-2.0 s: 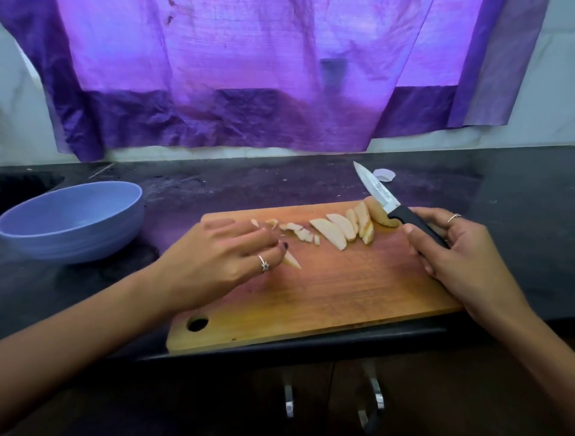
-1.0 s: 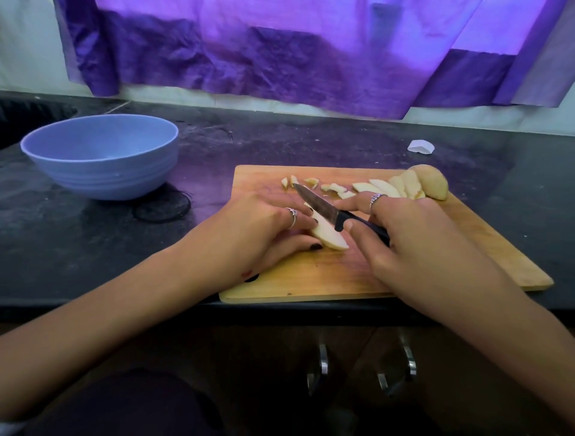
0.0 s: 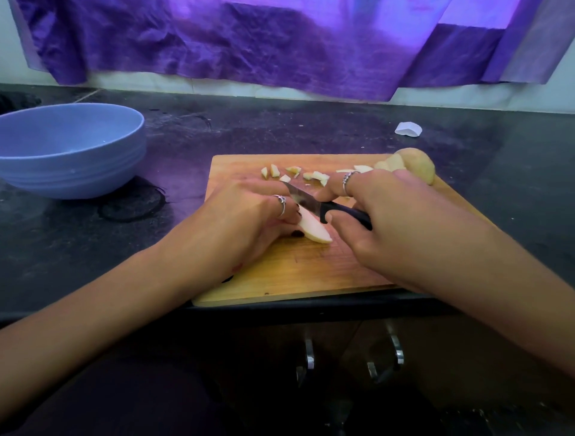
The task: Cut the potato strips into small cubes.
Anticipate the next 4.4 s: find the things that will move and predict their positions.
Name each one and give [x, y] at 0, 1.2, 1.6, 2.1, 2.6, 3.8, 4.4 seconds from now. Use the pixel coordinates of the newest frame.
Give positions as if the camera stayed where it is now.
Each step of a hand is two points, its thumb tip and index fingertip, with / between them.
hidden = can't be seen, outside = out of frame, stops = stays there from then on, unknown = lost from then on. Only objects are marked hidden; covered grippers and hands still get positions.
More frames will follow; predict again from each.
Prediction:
black-handled paring knife: [323, 210] [379, 274] [376, 227] [393, 224] [394, 233] [318, 222] [308, 207]
pale potato slice: [312, 227] [308, 224] [306, 224] [309, 220] [315, 219] [295, 221] [301, 227]
long tapered potato strip: hidden [310, 210] [323, 188] [331, 194] stops
left hand: [304, 216]/[296, 221] [304, 220]/[287, 227] [300, 226]/[292, 221] [321, 227]/[311, 211] [334, 221]/[324, 191] [295, 228]/[294, 225] [295, 225]/[287, 233]
right hand: [322, 202]/[307, 187] [374, 273]/[358, 264] [367, 230]/[348, 186] [389, 239]/[366, 203] [394, 248]/[378, 234] [315, 212]/[302, 199] [308, 201]/[301, 182]

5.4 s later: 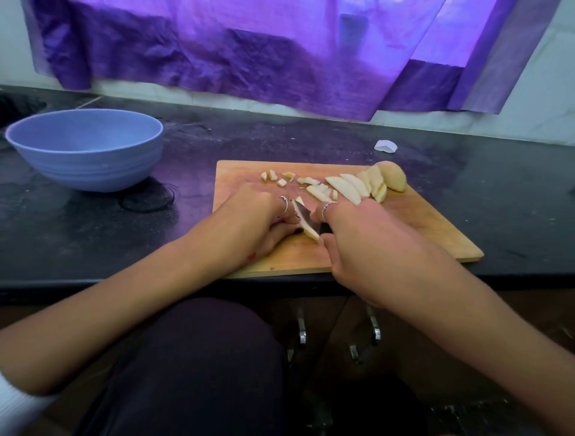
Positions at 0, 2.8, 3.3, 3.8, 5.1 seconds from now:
black-handled paring knife: [314, 225] [392, 217] hidden hidden [324, 220]
pale potato slice: [305, 225] [301, 213] hidden hidden [288, 214]
left hand: [303, 221]/[290, 233] [298, 213]/[300, 202] unknown
right hand: [319, 240]/[305, 219] [398, 214]/[392, 229] unknown

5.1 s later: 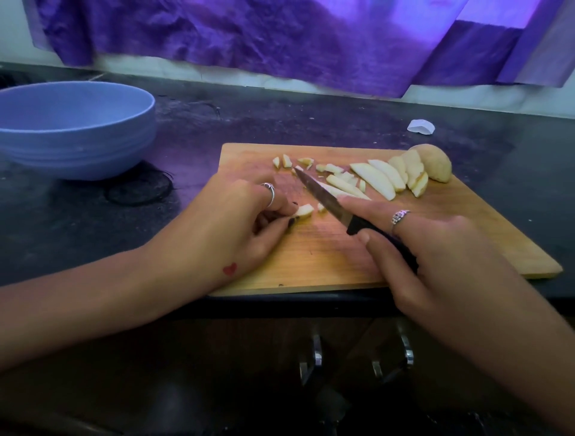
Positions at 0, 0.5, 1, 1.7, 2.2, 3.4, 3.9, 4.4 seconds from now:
black-handled paring knife: [351, 222] [334, 225] [351, 231] [349, 246] [327, 231] [318, 231] [436, 257] [440, 266]
pale potato slice: [303, 211] [299, 212] [299, 212] [296, 212] [289, 215] [284, 219] hidden hidden
left hand: [293, 219]/[298, 218] [287, 220]/[297, 217] [289, 219]/[290, 224] [286, 219]/[288, 222] [288, 219]/[301, 202] [287, 214]/[277, 197] [287, 192]/[308, 197] [317, 178]/[332, 177]
right hand: [359, 240]/[323, 203] [333, 220]/[300, 179] [355, 239]/[320, 192] [347, 244]/[309, 204] [324, 223]/[290, 187] [312, 233]/[284, 200] [506, 278]/[426, 266] [466, 294]/[413, 268]

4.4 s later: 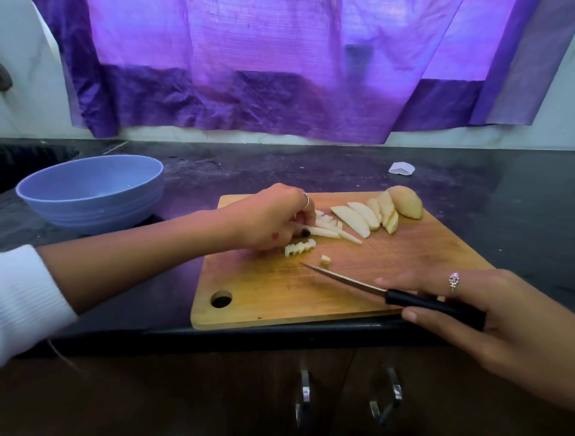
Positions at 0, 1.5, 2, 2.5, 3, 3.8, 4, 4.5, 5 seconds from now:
black-handled paring knife: [388, 295] hidden [333, 272] [320, 267] [329, 274] [312, 279] [300, 271] [320, 276] [315, 287]
pale potato strip: [320, 232] hidden [286, 263] [285, 264] [286, 264] [280, 268] [279, 268] [284, 265] [284, 266]

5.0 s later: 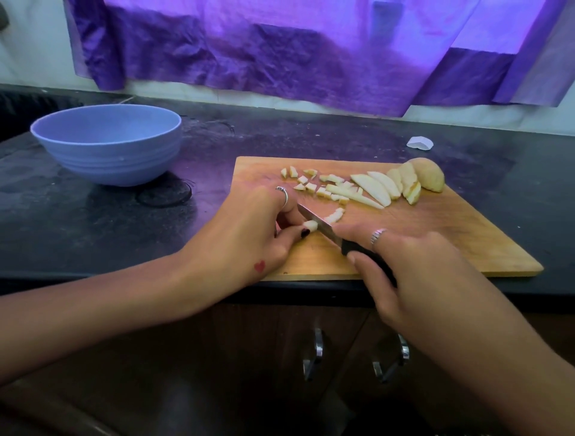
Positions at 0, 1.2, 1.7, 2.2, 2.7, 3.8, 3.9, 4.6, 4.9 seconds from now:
black-handled paring knife: [344, 245] [349, 243] [346, 254] [342, 246] [344, 259] hidden hidden [400, 224] [388, 191]
long tapered potato strip: [354, 196] [354, 196] [354, 196] [354, 196] [354, 196] hidden hidden [338, 142] [335, 195]
left hand: [309, 227]/[303, 235] [304, 230]/[293, 242] [302, 228]/[297, 241] [302, 231]/[298, 238] [301, 229]/[293, 236] unknown
right hand: [340, 245]/[319, 208] [352, 258]/[330, 224] [339, 254]/[321, 202] [343, 248]/[324, 243] [336, 263]/[323, 206] unknown

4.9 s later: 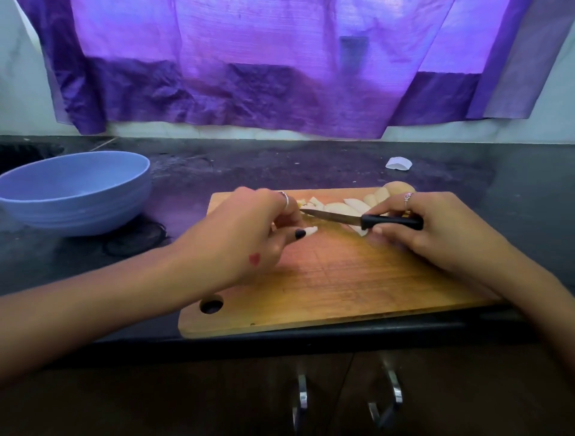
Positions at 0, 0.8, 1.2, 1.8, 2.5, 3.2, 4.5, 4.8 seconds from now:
black-handled paring knife: [363, 221] [339, 255] [332, 263] [320, 259] [314, 266] [307, 269] [301, 277] [284, 272]
long tapered potato strip: [305, 232] [274, 252] [272, 254] [272, 255] [270, 260] [268, 261] [259, 267] [259, 265]
left hand: [306, 225]/[303, 229] [266, 263]/[259, 261] [269, 260]/[256, 270] [273, 261]/[256, 271] [269, 260]/[256, 272] [274, 259]/[259, 275] [264, 264]/[262, 277] [260, 264]/[263, 273]
right hand: [372, 231]/[361, 218] [352, 285]/[335, 253] [346, 296]/[324, 267] [333, 287]/[313, 260] [325, 290]/[308, 258] [311, 290]/[295, 258] [317, 300]/[304, 278] [291, 291]/[280, 263]

